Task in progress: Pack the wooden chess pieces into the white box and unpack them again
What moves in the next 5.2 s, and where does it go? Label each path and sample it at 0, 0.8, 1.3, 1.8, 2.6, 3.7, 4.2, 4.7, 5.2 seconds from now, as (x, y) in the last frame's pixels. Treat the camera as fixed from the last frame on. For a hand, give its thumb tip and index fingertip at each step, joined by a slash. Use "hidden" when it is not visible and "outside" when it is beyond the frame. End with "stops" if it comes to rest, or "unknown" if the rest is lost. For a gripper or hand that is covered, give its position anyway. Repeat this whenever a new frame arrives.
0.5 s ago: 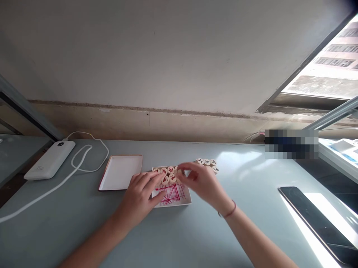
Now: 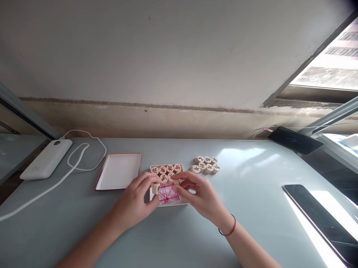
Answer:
round wooden chess piece: (176, 182) (175, 185) (158, 189) (157, 189) (157, 189) (157, 189) hidden hidden hidden
round wooden chess piece: (201, 159) (201, 159) (201, 159) (201, 159) (198, 157) (179, 180) (166, 188) stops
left hand: (153, 192)/(161, 185) (157, 196)/(162, 193) (148, 187)/(154, 185) (150, 187)/(154, 187) (153, 187)/(158, 184) (162, 188)/(162, 188) (156, 186)/(163, 183) (159, 189)/(165, 190) (158, 188)/(163, 189)
right hand: (174, 187)/(171, 181) (179, 191)/(170, 185) (165, 194)/(159, 197) (167, 191)/(160, 192) (195, 159)/(194, 160) (180, 185)/(177, 179) (171, 190)/(169, 196) (203, 158)/(202, 158) (204, 160)/(205, 159)

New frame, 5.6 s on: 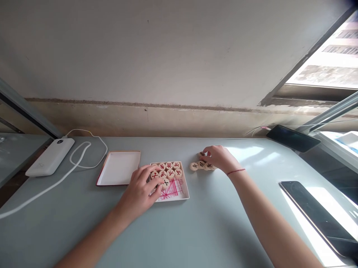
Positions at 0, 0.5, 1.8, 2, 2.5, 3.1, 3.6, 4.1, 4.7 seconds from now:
round wooden chess piece: (203, 155) (199, 150) (182, 176) (173, 183) stops
round wooden chess piece: (213, 158) (213, 158) (213, 158) (213, 158) (213, 158) (216, 156) (187, 171) (187, 177) (181, 181)
left hand: (158, 183)/(163, 185) (158, 181)/(164, 180) (171, 192)/(173, 186) (166, 185)/(169, 184) (164, 183)/(167, 185) (165, 184)/(173, 181) (183, 185)/(187, 168) (183, 183)/(186, 180) (184, 186)/(182, 188)
right hand: (202, 156)/(204, 155) (197, 152)/(197, 152) (183, 173)/(185, 176) (175, 181)/(177, 186) (177, 187)/(175, 188) (208, 156)/(214, 159) (188, 168)/(190, 172) (185, 175)/(186, 176) (188, 175)/(187, 170)

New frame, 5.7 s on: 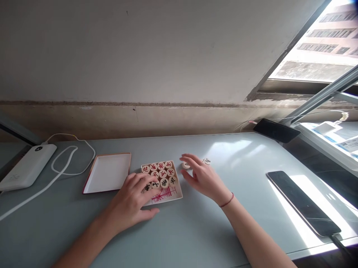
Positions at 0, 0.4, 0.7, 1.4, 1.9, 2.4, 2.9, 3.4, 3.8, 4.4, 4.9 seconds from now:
round wooden chess piece: (186, 165) (187, 166) (164, 182) (169, 185) (150, 197) hidden hidden hidden hidden hidden hidden
round wooden chess piece: (193, 163) (193, 163) (193, 163) (193, 163) (193, 163) (192, 164) (171, 178) (169, 185) (170, 184) (157, 197) (157, 197)
left hand: (156, 203)/(160, 193) (157, 199)/(160, 193) (164, 193)/(168, 180) (155, 203)/(154, 202) (144, 204)/(145, 198) (157, 206)/(156, 199) (162, 196)/(164, 181) (155, 194)/(160, 192) (158, 197)/(159, 198) (155, 198)/(159, 189) (160, 199)/(163, 194)
right hand: (184, 171)/(180, 163) (188, 169)/(183, 164) (166, 186)/(163, 181) (169, 186)/(167, 182) (152, 203)/(154, 206) (190, 167)/(187, 156) (173, 180)/(170, 177) (170, 188)/(165, 183) (172, 187)/(168, 181) (156, 204)/(157, 203) (197, 166)/(192, 158)

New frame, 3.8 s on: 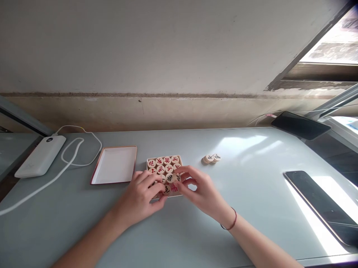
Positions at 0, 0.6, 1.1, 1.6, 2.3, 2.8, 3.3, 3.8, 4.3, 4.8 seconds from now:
round wooden chess piece: (176, 179) (163, 191) stops
round wooden chess piece: (208, 159) (208, 159) (207, 160) (191, 165) (189, 171) (187, 173) (183, 176) (182, 177) (173, 190) (171, 191)
left hand: (163, 192)/(165, 193) (161, 192)/(164, 184) (166, 193)/(169, 188) (169, 191)/(173, 179) (166, 191)/(173, 189) (172, 192)/(171, 191) (172, 191)/(174, 187) (169, 183)/(169, 186) (168, 196)/(171, 183) (173, 194)/(177, 184)
right hand: (179, 183)/(174, 176) (162, 199)/(163, 198) (205, 162)/(200, 153) (192, 167)/(189, 164) (188, 169)/(184, 166) (186, 175)/(180, 172) (186, 179)/(177, 176) (183, 181)/(176, 177) (175, 196)/(171, 196) (211, 160)/(207, 155)

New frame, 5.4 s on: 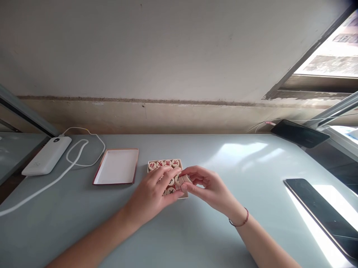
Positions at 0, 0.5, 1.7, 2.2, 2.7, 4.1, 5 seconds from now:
printed chess box lid: (117, 167) (117, 167) (117, 167) (115, 166) (163, 161) (166, 178) (169, 171)
round wooden chess piece: (183, 180) (187, 175) (181, 189) (180, 189) (179, 183) stops
left hand: (180, 189)/(181, 173) (176, 188)/(182, 185) (176, 202)/(176, 190) (141, 166)/(139, 156) (143, 166)/(147, 164) (150, 172)/(154, 161) (143, 161)/(145, 165)
right hand: (183, 183)/(180, 176) (185, 178)/(182, 174) (184, 196)/(178, 198) (183, 189)/(179, 193) (186, 180)/(183, 161) (180, 179)/(178, 164) (188, 162)/(195, 172)

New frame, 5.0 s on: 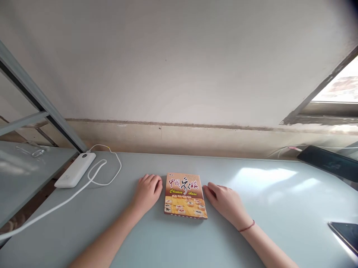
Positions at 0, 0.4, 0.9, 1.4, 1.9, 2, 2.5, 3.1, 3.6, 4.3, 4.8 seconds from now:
printed chess box lid: (185, 196) (185, 196) (185, 196) (185, 196) (185, 196) (185, 196) (182, 191) (157, 181) (146, 187) (145, 192) (145, 192)
left hand: (158, 181)/(160, 185) (159, 183)/(161, 186) (159, 184)/(161, 186) (159, 184)/(161, 186) (159, 184)/(161, 186) (158, 183)/(162, 182) (189, 228)/(188, 195) (152, 183)/(151, 186) (143, 180)/(137, 190) (161, 188)/(166, 185) (172, 180)/(169, 185)
right hand: (205, 187)/(214, 199) (205, 189)/(215, 201) (206, 190)/(216, 201) (206, 191)/(217, 201) (207, 191)/(216, 201) (206, 192)/(213, 202) (205, 200)/(195, 186) (204, 195)/(199, 191) (204, 193)/(202, 194) (204, 195)/(209, 207) (205, 196)/(208, 208)

